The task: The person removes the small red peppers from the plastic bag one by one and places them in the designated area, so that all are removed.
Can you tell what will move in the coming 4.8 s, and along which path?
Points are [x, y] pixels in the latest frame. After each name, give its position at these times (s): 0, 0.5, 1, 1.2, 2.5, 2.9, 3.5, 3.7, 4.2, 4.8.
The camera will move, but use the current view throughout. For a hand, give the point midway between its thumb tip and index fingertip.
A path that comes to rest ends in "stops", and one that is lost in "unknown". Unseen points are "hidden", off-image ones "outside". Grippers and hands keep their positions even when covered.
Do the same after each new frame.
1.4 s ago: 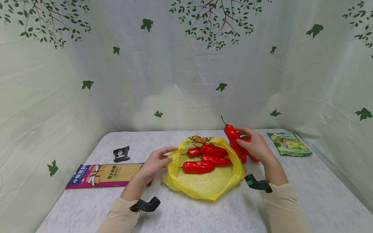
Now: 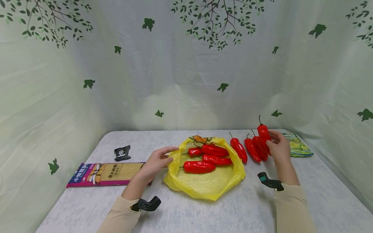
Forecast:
red pepper: [265, 137] [269, 143] [271, 146] [271, 147] hidden [271, 150] stops
right hand: [263, 135] [268, 141] [271, 145] [271, 147] [256, 131] [242, 128] [219, 135] [213, 138] [200, 150] [192, 160]

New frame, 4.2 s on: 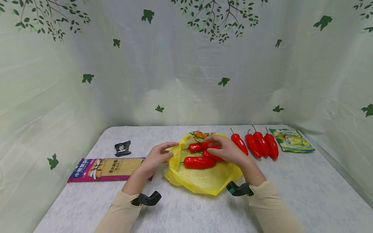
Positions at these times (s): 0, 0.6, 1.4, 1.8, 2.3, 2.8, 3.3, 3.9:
red pepper: [199, 162] [199, 162] [198, 166] [198, 169] [197, 169] [201, 169] [203, 165] [212, 160]
right hand: [200, 146] [192, 156] [189, 162] [189, 166] [187, 166] [189, 164] [191, 157] [200, 148]

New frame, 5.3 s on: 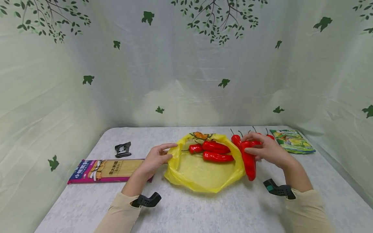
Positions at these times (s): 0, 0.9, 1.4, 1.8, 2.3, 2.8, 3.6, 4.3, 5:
red pepper: [249, 161] [260, 168] [259, 178] [258, 182] [254, 180] stops
right hand: [237, 146] [244, 154] [243, 160] [243, 164] [245, 160] [238, 147] [211, 145] [205, 149] [203, 154]

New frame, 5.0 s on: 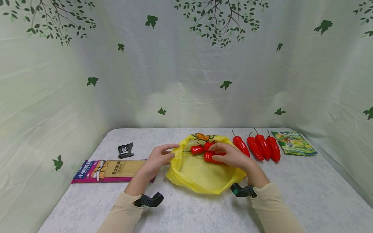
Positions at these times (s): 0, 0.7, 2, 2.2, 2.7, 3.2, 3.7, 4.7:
red pepper: [217, 159] [213, 166] [210, 175] [210, 175] [210, 173] [212, 165] [223, 157] [244, 152]
right hand: [205, 155] [202, 162] [197, 169] [197, 169] [197, 166] [198, 156] [210, 147] [234, 141]

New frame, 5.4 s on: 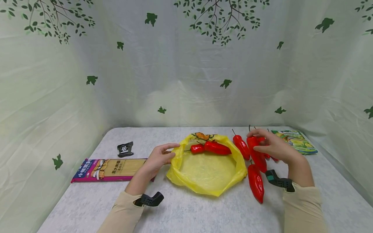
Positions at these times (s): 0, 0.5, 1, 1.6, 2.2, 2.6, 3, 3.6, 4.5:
red pepper: [257, 154] [264, 160] [267, 168] [268, 175] stops
right hand: [244, 143] [250, 149] [254, 155] [255, 159] [255, 159] [252, 151] [245, 140] [229, 133] [207, 144]

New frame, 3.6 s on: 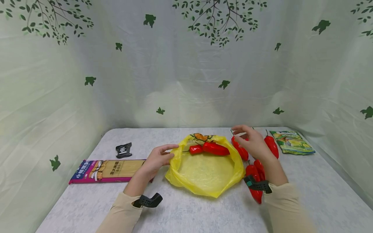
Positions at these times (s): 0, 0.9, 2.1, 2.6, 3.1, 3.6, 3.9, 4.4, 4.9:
red pepper: [216, 149] [214, 148] [213, 155] [212, 160] [210, 166] [208, 170] [210, 172] [213, 167] [222, 159]
right hand: [228, 134] [205, 145] [201, 154] [202, 160] [199, 167] [197, 171] [197, 173] [198, 164] [206, 152]

